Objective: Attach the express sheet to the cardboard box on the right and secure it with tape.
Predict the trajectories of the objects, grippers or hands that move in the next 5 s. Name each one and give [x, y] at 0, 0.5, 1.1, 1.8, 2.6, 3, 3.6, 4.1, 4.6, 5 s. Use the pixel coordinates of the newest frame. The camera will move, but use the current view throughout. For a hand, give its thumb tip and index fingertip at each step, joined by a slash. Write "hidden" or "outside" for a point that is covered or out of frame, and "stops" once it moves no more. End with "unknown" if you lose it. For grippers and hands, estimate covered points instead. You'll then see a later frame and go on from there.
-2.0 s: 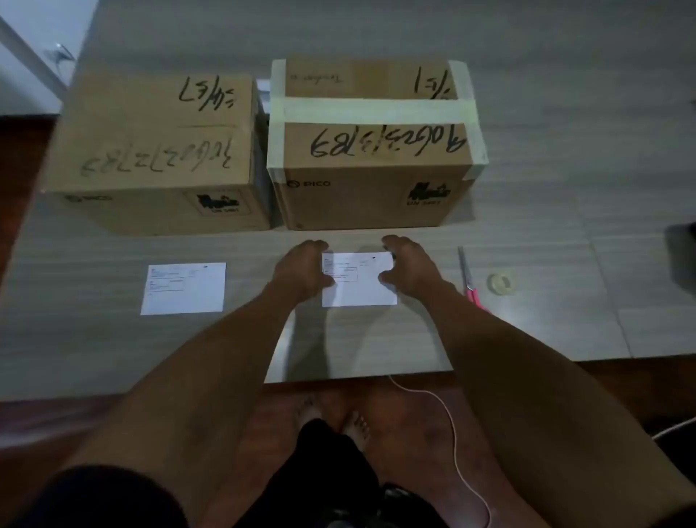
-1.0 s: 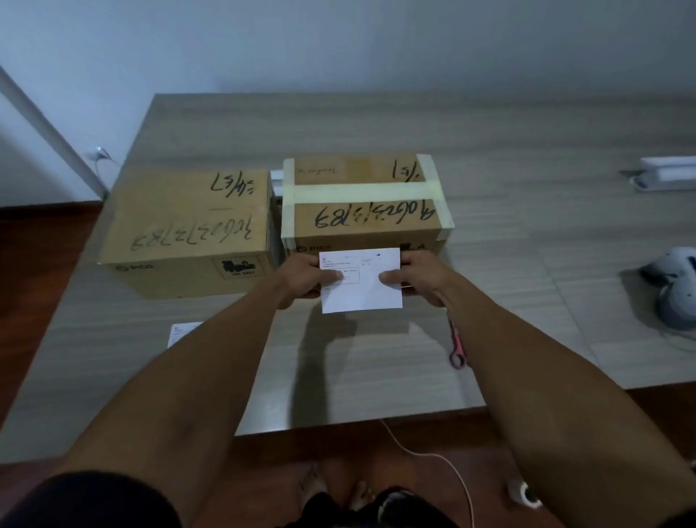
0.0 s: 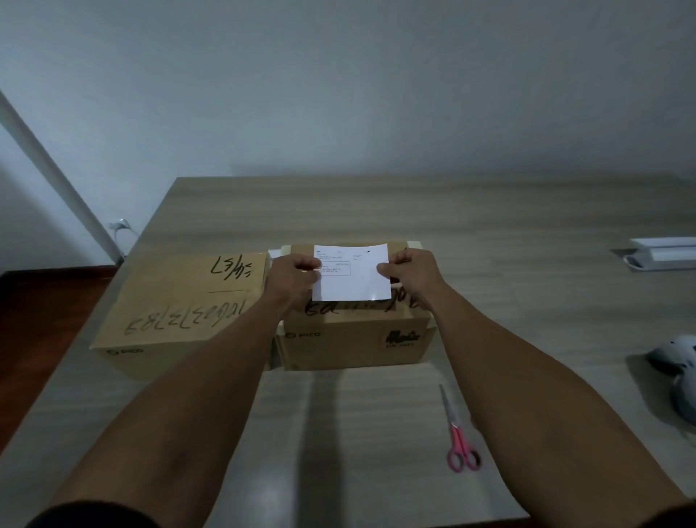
roll of clear tape: [481, 418] [481, 418] [481, 418] [481, 418] [494, 418] [489, 421] [424, 404] [376, 406] [316, 403] [320, 378]
pink-handled scissors: [457, 433] [457, 433] [457, 433] [457, 433] [457, 433] [457, 433] [456, 429] [425, 415] [366, 409] [370, 418]
left hand: [316, 275]/[318, 267] [333, 284]/[325, 270] [329, 273]/[323, 263] [432, 308]/[432, 303] [494, 422]/[492, 408] [488, 432]/[489, 419] [424, 416]/[421, 404] [371, 418]/[370, 407] [310, 414]/[307, 404] [315, 393]/[317, 385]
right hand: [379, 273]/[390, 270] [380, 276]/[394, 274] [389, 258]/[401, 269] [491, 327]/[491, 339] [532, 418]/[535, 423] [522, 427]/[525, 428] [460, 418]/[467, 419] [426, 420]/[430, 420] [365, 412]/[370, 410] [365, 379]/[360, 376]

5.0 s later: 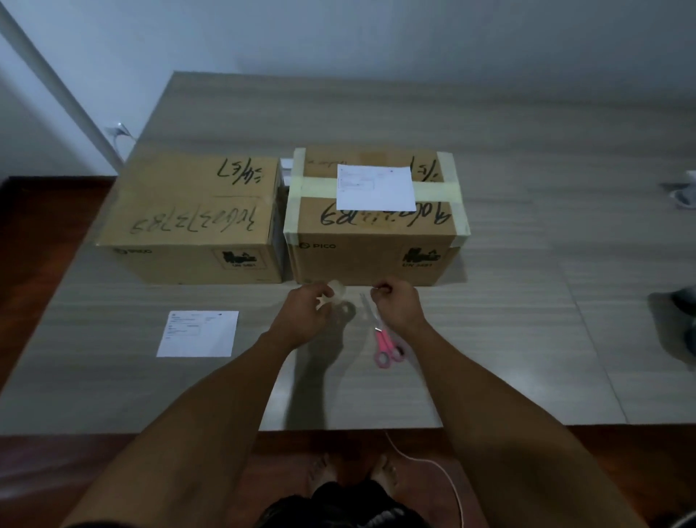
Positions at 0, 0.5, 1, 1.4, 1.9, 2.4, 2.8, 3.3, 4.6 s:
roll of clear tape: [333, 292] [369, 229] [385, 193] [386, 182] [384, 181] [384, 168] [385, 165] [383, 166] [379, 174]
left hand: [328, 305]/[330, 297] [377, 234]/[367, 237] [397, 191]/[384, 206] [382, 197]/[385, 191] [376, 202]/[389, 197] [393, 168]/[385, 179] [385, 177]/[389, 174] [389, 173]/[384, 179] [373, 192]/[375, 187]
right hand: [379, 295]/[374, 292] [398, 217]/[384, 207] [405, 186]/[391, 184] [401, 186]/[392, 165] [392, 195]/[384, 162] [402, 154]/[390, 147] [400, 153]/[393, 147] [399, 157]/[393, 149] [393, 176]/[390, 154]

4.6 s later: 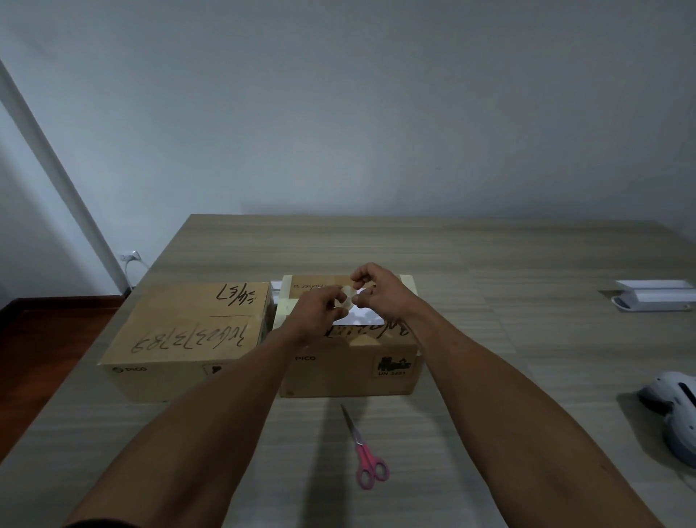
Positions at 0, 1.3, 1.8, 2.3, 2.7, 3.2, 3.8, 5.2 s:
roll of clear tape: [348, 297] [342, 296] [344, 300] [347, 301] [343, 296] [346, 296] [342, 311] [348, 314]
left hand: [344, 311]/[344, 308] [343, 314]/[341, 308] [342, 317]/[342, 307] [351, 315]/[346, 308] [346, 309]/[341, 305] [353, 299]/[342, 311] [350, 303]/[334, 300] [352, 303]/[347, 271]
right hand: [358, 299]/[355, 282] [354, 302]/[355, 292] [357, 292]/[356, 300] [359, 285]/[362, 297] [358, 284]/[349, 290] [363, 280]/[361, 289] [361, 264]/[363, 276] [377, 292]/[381, 303]

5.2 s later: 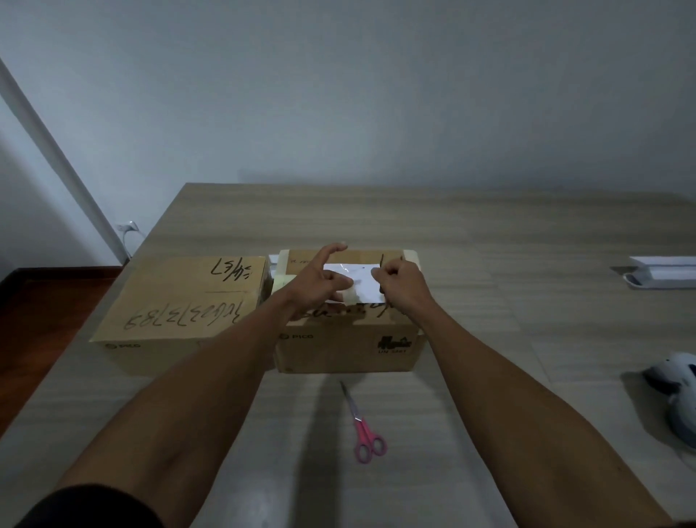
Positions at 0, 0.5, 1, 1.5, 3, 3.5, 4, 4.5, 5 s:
roll of clear tape: [347, 294] [350, 319] [354, 370] [350, 381] [309, 289] [317, 289] [310, 285] [306, 284] [300, 290]
pink-handled scissors: [361, 425] [361, 425] [359, 428] [360, 425] [372, 291] [365, 280] [391, 277] [402, 287] [404, 293]
left hand: [351, 282]/[347, 248] [352, 317]/[343, 273] [359, 363]/[354, 318] [355, 377]/[351, 328] [315, 285]/[325, 240] [321, 291]/[344, 256] [315, 292]/[327, 246] [305, 294]/[320, 249] [316, 299]/[321, 247]
right hand: [379, 271]/[382, 282] [367, 346]/[371, 358] [360, 426]/[369, 427] [363, 438]/[371, 427] [389, 315]/[383, 304] [381, 305]/[375, 294] [394, 295]/[404, 292] [401, 306]/[409, 297] [401, 286]/[411, 288]

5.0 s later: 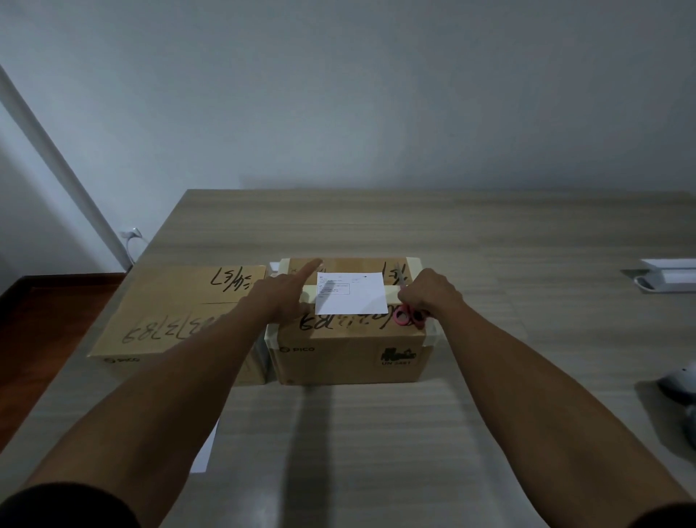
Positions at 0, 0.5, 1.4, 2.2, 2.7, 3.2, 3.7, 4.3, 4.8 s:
small strip of clear tape: [313, 265] [307, 255] [338, 250] [334, 255] [332, 256] [332, 260] [335, 258] stops
left hand: [316, 310]/[320, 256] [294, 282]/[309, 244] [330, 278]/[341, 235] [330, 269]/[345, 250] [327, 261]/[338, 250] [329, 260]/[340, 254] [332, 254]/[342, 252] [331, 251]/[340, 252] [331, 246]/[343, 252]
right hand: [403, 295]/[414, 297] [376, 267]/[371, 260] [342, 252]/[340, 247] [336, 258]/[338, 234] [335, 256]/[342, 239] [333, 261]/[341, 245] [335, 262]/[341, 247] [333, 263]/[339, 242] [339, 263]/[343, 244]

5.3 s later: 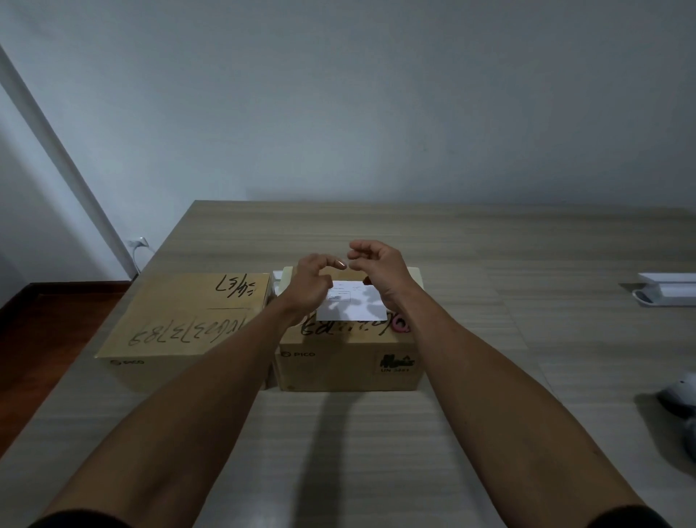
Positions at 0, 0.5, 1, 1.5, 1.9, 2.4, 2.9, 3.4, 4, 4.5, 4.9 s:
small strip of clear tape: [344, 263] [350, 269] [347, 274] [346, 278] [343, 274] [354, 267] [345, 269] [325, 270] [325, 278] stops
left hand: [326, 281]/[346, 266] [337, 287]/[352, 276] [334, 295]/[349, 282] [326, 289]/[338, 281] [324, 290]/[332, 273] [350, 274]/[346, 271] [338, 274]/[336, 271] [318, 270]/[315, 270] [319, 282]/[311, 283] stops
right hand: [351, 264]/[350, 247] [348, 270]/[352, 268] [348, 273]/[349, 273] [347, 280]/[349, 279] [354, 274]/[357, 272] [359, 262]/[362, 267] [351, 270]/[358, 263] [334, 268]/[333, 268] [338, 285]/[342, 269] [337, 283]/[340, 272] [333, 281]/[345, 277]

